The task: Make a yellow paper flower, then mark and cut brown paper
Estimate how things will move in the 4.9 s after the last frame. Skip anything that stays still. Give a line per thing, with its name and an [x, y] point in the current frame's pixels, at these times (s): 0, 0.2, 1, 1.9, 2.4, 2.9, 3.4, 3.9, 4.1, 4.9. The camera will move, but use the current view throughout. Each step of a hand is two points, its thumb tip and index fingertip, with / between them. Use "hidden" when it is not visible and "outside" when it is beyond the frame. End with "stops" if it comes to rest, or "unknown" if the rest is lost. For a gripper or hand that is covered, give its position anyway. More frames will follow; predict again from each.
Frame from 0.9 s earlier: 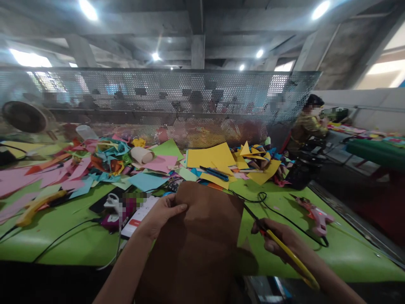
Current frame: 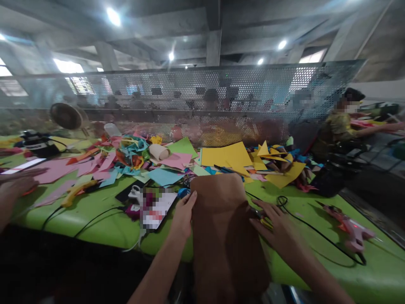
brown paper sheet: [227, 236] [228, 238] [236, 241] [234, 248] [234, 219] [200, 202] [236, 242] [239, 229] [239, 229] [231, 226]
yellow and red handled scissors: [263, 220] [277, 223] [277, 223] [277, 223] [267, 220] [261, 218] [250, 170] [233, 164] stops
left hand: [199, 192]/[200, 192] [194, 190]/[203, 190] [206, 200]/[206, 195] [210, 208]/[205, 196] [203, 197]/[209, 195] [182, 187]/[181, 183] [221, 213]/[226, 218] [227, 207]/[236, 207] [223, 210]/[236, 205] [233, 242]/[246, 227]
right hand: [254, 217]/[252, 201] [242, 221]/[244, 201] [244, 220]/[246, 203] [239, 230]/[239, 207] [255, 217]/[252, 208] [268, 228]/[262, 213] [261, 177]/[257, 169] [239, 162]/[239, 158] [260, 162]/[260, 159] [288, 180]/[291, 176]

